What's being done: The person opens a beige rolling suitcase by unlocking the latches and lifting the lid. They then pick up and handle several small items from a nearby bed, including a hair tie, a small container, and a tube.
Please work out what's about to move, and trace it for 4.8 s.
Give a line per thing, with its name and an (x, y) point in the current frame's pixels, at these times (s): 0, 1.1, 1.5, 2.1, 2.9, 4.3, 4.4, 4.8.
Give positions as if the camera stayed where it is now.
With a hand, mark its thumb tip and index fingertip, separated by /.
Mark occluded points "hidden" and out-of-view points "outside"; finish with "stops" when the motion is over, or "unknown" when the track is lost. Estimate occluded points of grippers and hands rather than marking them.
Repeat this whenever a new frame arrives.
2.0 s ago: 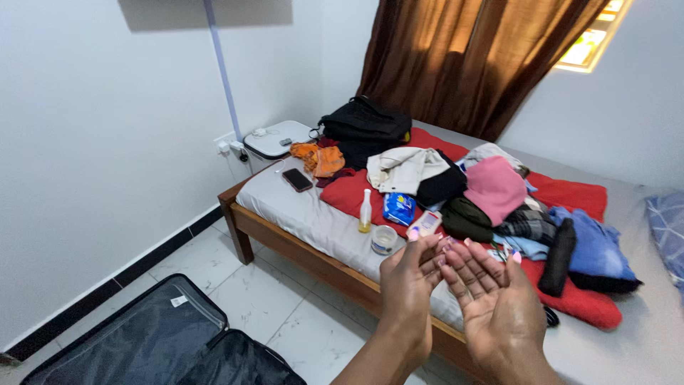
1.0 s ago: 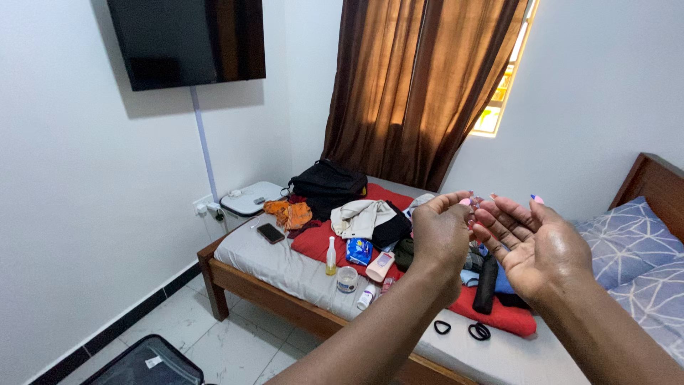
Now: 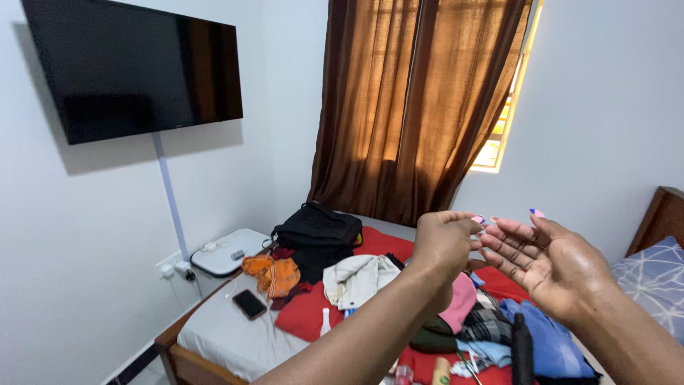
gold spray can: (440, 374) (440, 374) (440, 374) (440, 374) (440, 374) (467, 380) (483, 384) outside
left hand: (478, 220)/(484, 222) (468, 222)/(476, 222) (471, 240)/(477, 238) (449, 253)/(456, 251) (437, 317)/(440, 316) (459, 378)/(466, 373) (475, 379)/(481, 375) outside
right hand: (537, 214)/(502, 226) (508, 215)/(488, 224) (505, 229)/(487, 238) (481, 246)/(467, 252) (469, 317)/(459, 322) outside outside outside

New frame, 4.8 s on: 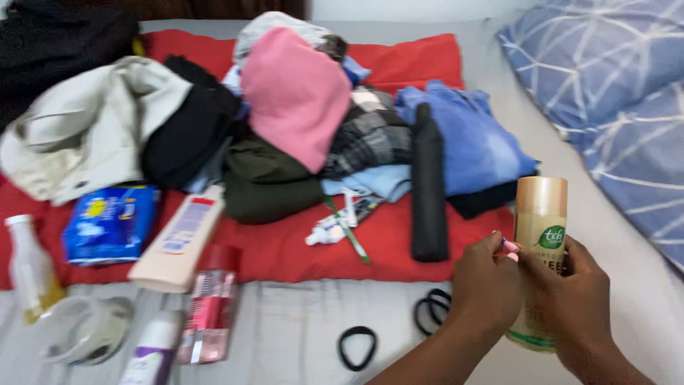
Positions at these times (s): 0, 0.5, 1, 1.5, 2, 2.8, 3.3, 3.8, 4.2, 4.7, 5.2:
gold spray can: (539, 263) (603, 310) (582, 307) (573, 305) stops
pair of black hair ties: (433, 311) (433, 311) (433, 311) (433, 311) (445, 303) (414, 303) (327, 267) (313, 261) (334, 256) (386, 267) (500, 272)
single black hair tie: (357, 348) (357, 348) (357, 348) (357, 348) (357, 348) (374, 342) (296, 289) (297, 264) (314, 251) (370, 259) (488, 266)
left hand: (510, 249)/(502, 236) (575, 283)/(560, 265) (515, 282)/(513, 276) (368, 291)/(361, 281) (410, 304)/(388, 291) (374, 332)/(366, 323) (304, 281)/(307, 282) (288, 242)/(326, 255) (330, 243)/(343, 246) (389, 257)/(389, 254) (488, 279)/(480, 263)
right hand: (519, 251)/(530, 242) (572, 298)/(608, 293) (553, 309)/(607, 283) (439, 303)/(448, 274) (444, 291)/(466, 279) (414, 293)/(430, 282) (338, 255)/(345, 248) (328, 249)/(334, 245) (355, 242)/(356, 240) (411, 247)/(402, 239) (517, 263)/(515, 255)

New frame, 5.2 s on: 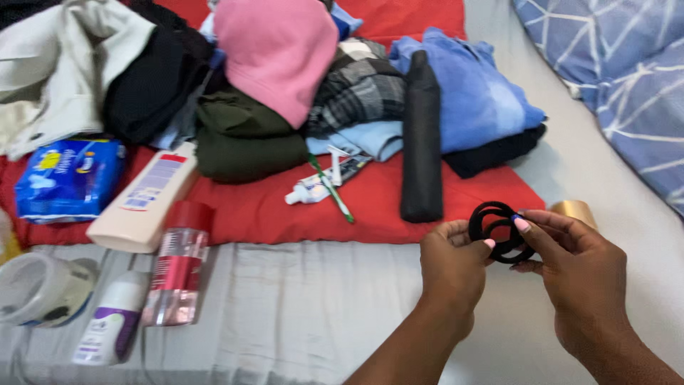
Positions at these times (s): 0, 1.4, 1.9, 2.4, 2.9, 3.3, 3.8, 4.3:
pair of black hair ties: (504, 233) (557, 257) stops
clear round plastic jar: (45, 290) (45, 290) (45, 290) (45, 290) (45, 290) (45, 290) (87, 261) outside
left hand: (491, 242)/(483, 228) (454, 232)/(455, 237) (310, 213)/(314, 213) (153, 256)/(156, 245) (0, 295)/(23, 291) (98, 283)/(45, 267) (149, 282)/(109, 252) (63, 292)/(45, 252)
right hand: (523, 225)/(521, 218) (489, 219)/(488, 197) (324, 209)/(316, 186) (152, 215)/(138, 193) (46, 237)/(38, 217) (123, 231)/(127, 205) (136, 231)/(151, 209) (103, 225)/(109, 215)

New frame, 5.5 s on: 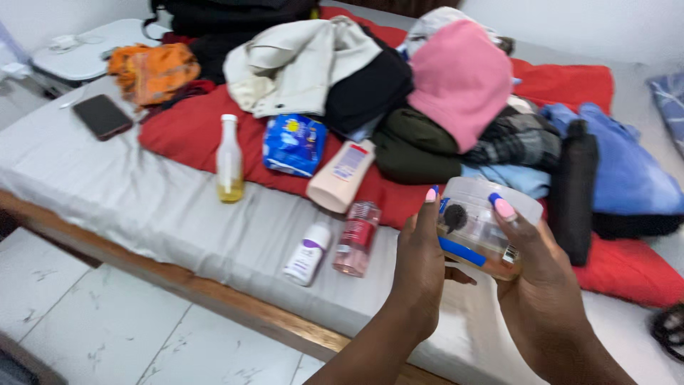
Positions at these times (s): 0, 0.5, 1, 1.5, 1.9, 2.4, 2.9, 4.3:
clear round plastic jar: (483, 227) outside outside outside outside outside stops
left hand: (427, 192)/(462, 214) (628, 263)/(643, 291) outside outside outside outside (666, 231)/(637, 275) (238, 196)/(254, 206)
right hand: (508, 210)/(477, 198) outside outside outside outside outside outside/(678, 276) (324, 189)/(332, 192)

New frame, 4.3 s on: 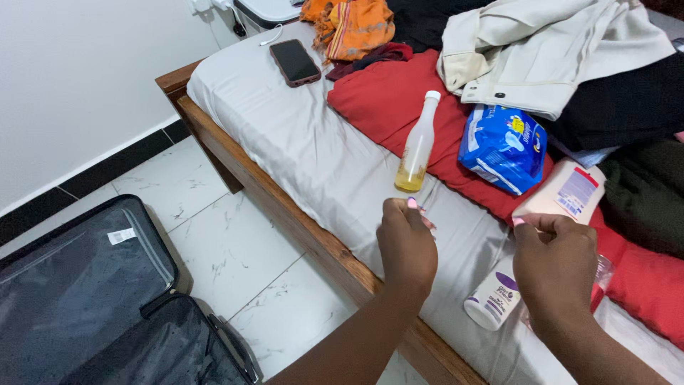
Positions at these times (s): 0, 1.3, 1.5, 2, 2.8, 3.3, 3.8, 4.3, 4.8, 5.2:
white and purple roll-on deodorant: (495, 296) (603, 294) outside outside hidden outside outside hidden hidden hidden
left hand: (412, 200)/(423, 216) (637, 341)/(564, 283) outside/(658, 304) outside unknown
right hand: (519, 225)/(523, 229) (604, 272)/(588, 263) outside outside outside outside outside unknown

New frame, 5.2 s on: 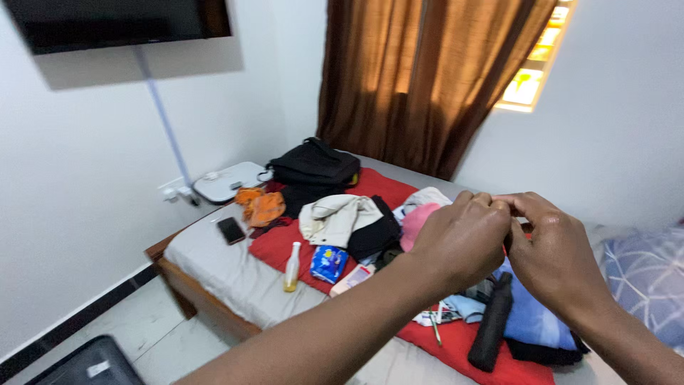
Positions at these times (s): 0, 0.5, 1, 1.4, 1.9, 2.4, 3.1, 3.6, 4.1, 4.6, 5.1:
left hand: (494, 240)/(496, 222) (373, 169)/(382, 175) (242, 164)/(260, 166) (149, 203)/(173, 208) (156, 205)/(171, 207) (196, 174)/(207, 177) (208, 176)/(220, 177) (228, 194)/(237, 197) (258, 223)/(262, 226) (291, 257)/(293, 261) (308, 276)/(309, 281)
right hand: (506, 216)/(498, 201) (427, 163)/(411, 168) (344, 157)/(327, 160) (295, 211)/(283, 208) (267, 201)/(260, 200) (288, 168)/(281, 171) (274, 171)/(268, 175) (273, 180)/(269, 182) (286, 220)/(283, 222) (304, 258)/(305, 262) (314, 271)/(315, 282)

